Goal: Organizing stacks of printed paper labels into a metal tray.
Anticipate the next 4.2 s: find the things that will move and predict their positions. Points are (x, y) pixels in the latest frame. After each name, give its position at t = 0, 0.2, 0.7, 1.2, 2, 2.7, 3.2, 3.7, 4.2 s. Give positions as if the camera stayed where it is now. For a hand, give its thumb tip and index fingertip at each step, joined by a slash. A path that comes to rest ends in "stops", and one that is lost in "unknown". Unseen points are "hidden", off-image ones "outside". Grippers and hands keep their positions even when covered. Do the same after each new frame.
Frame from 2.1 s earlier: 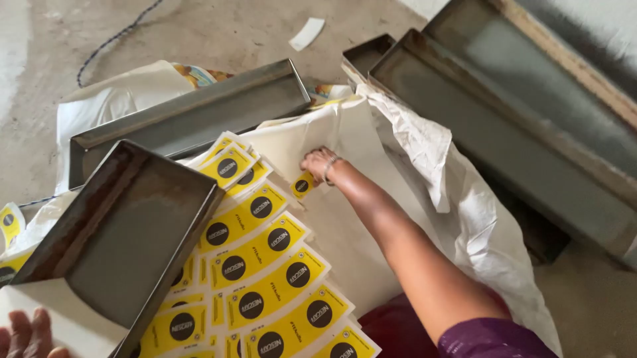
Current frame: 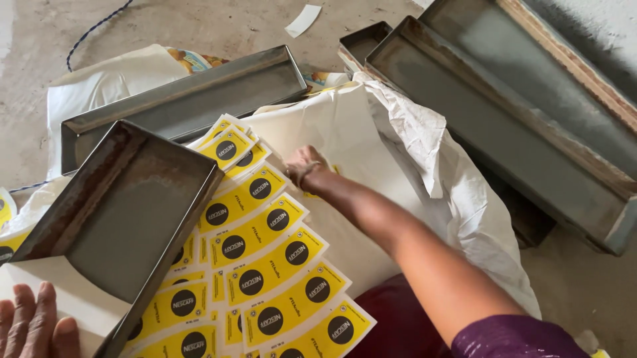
stack of yellow Nescafe labels: (317, 181) (347, 190) (347, 190) (319, 189) (340, 194) (353, 219) (371, 192) (231, 348) (188, 340)
left hand: (66, 313)/(42, 295) (70, 317)/(45, 297) (78, 316)/(54, 295) (49, 319)/(30, 295) (66, 308)/(39, 285) (56, 317)/(32, 291) (54, 324)/(22, 296) (68, 308)/(44, 280) outside/(59, 345)
right hand: (299, 171)/(299, 172) (297, 175)/(301, 180) (309, 183)/(314, 179) (323, 202)/(323, 188) (348, 211)/(351, 190) (360, 214)/(357, 205) (391, 179)/(392, 178) (248, 305)/(240, 292) (222, 292)/(206, 281)

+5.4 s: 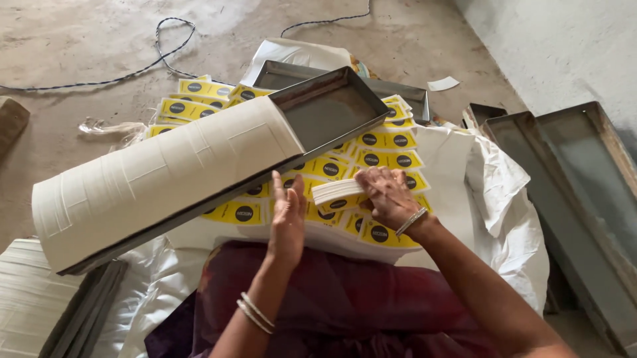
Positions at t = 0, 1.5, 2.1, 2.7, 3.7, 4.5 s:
stack of yellow Nescafe labels: (343, 189) (352, 199) (338, 193) (312, 97) (288, 135) (287, 133)
left hand: (296, 195)/(278, 171) (355, 212)/(319, 153) (290, 196)/(287, 176) (258, 179)/(253, 159) (281, 156)/(283, 136) (287, 164)/(286, 136)
right hand: (364, 204)/(359, 178) (356, 217)/(359, 194) (357, 208)/(354, 182) (312, 117)/(327, 100) (297, 164)/(285, 136) (305, 160)/(292, 136)

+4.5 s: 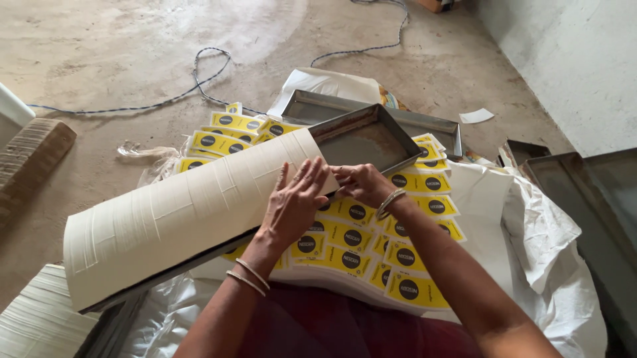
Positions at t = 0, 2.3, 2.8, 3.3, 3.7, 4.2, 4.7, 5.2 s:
left hand: (322, 197)/(323, 168) (336, 335)/(343, 331) unknown
right hand: (339, 191)/(326, 166) (446, 228)/(456, 206) (519, 335)/(532, 319) (584, 276)/(579, 267) (459, 271)/(453, 258) (448, 279)/(460, 258) (438, 283)/(457, 264) (440, 271)/(455, 266)

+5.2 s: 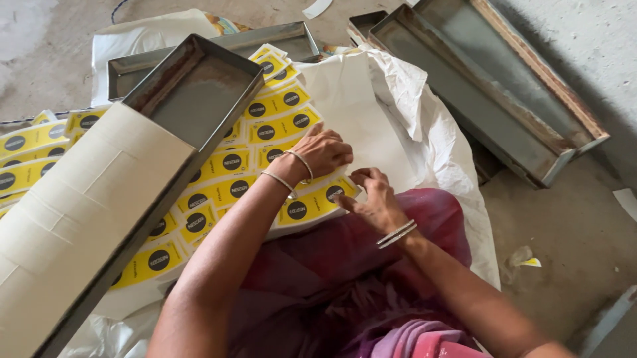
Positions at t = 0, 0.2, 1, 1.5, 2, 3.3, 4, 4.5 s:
stack of yellow Nescafe labels: (316, 202) (313, 201) (304, 216) (317, 248) (407, 136) (407, 169) (415, 181) (347, 237)
single yellow Nescafe label: hidden hidden hidden hidden (435, 180) (435, 180) (388, 193) (370, 198)
left hand: (349, 159)/(346, 160) (350, 156)/(343, 162) (352, 148)/(336, 158) (351, 146)/(338, 155) (370, 153)/(373, 138) (385, 168)/(381, 171) (403, 188)/(393, 173) (317, 235)/(327, 218)
right hand: (336, 198)/(350, 184) (340, 188)/(344, 183) (303, 217)/(312, 198) (345, 239)/(340, 224) (411, 144)/(407, 140) (425, 187)/(411, 175) (413, 186)/(403, 175) (376, 210)/(371, 182)

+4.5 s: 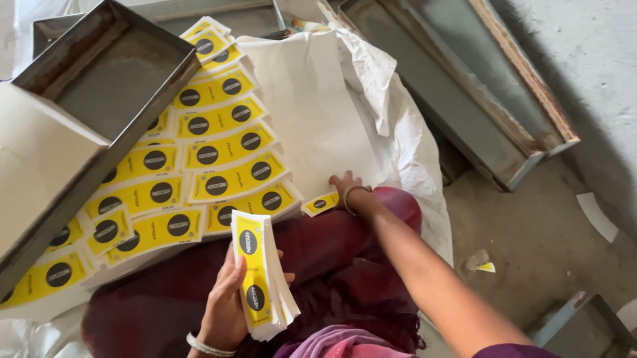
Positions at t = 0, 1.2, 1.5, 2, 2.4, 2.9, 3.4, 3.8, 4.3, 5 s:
stack of yellow Nescafe labels: (259, 271) (294, 302) (315, 268) (358, 194) (341, 179) (332, 172) stops
small bunch of yellow Nescafe labels: hidden hidden hidden (250, 219) (250, 219) (250, 219) (227, 223) (226, 232) (241, 222) (363, 141)
left hand: (240, 256)/(260, 233) (301, 282)/(312, 272) (306, 238)/(308, 229) (320, 241)/(314, 208) (241, 226)/(234, 186) (236, 213)/(233, 163) (261, 188)/(269, 176) (264, 192)/(267, 181) (272, 190)/(290, 160) (315, 249)/(321, 208)
right hand: (331, 214)/(329, 183) (315, 233)/(298, 209) (324, 246)/(324, 217) (349, 186)/(352, 182) (336, 174)/(352, 161) (275, 210)/(291, 196) (247, 209)/(254, 201) (246, 222)/(264, 211) (260, 211)/(266, 193) (347, 169)/(350, 169)

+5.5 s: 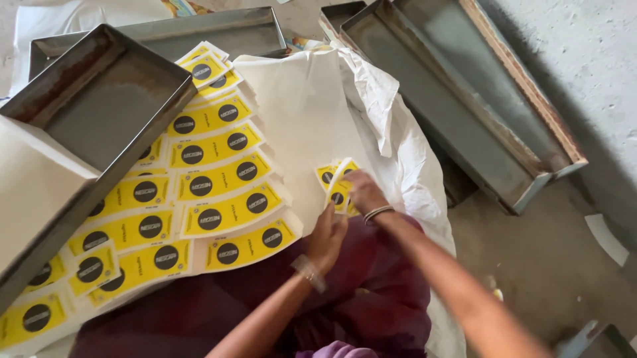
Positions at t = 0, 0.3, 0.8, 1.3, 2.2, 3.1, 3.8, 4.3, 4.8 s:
stack of yellow Nescafe labels: (334, 186) (327, 184) (335, 184) (345, 172) (136, 227) (119, 225) (163, 210) (137, 198) (119, 213)
left hand: (343, 222)/(331, 206) (323, 183)/(312, 187) (332, 187)/(321, 179) (347, 190)/(328, 183) (26, 268)/(51, 226) (110, 255)/outside (150, 235)/(93, 166) (136, 243)/(75, 188) (133, 247)/(21, 194)
right hand: (347, 200)/(338, 196) (341, 183)/(351, 186) (337, 191)/(344, 196) (351, 181)/(341, 187) (202, 255)/(150, 187) (194, 212)/(163, 182) (210, 132)/(206, 100) (188, 204)/(170, 170) (173, 210)/(136, 172)

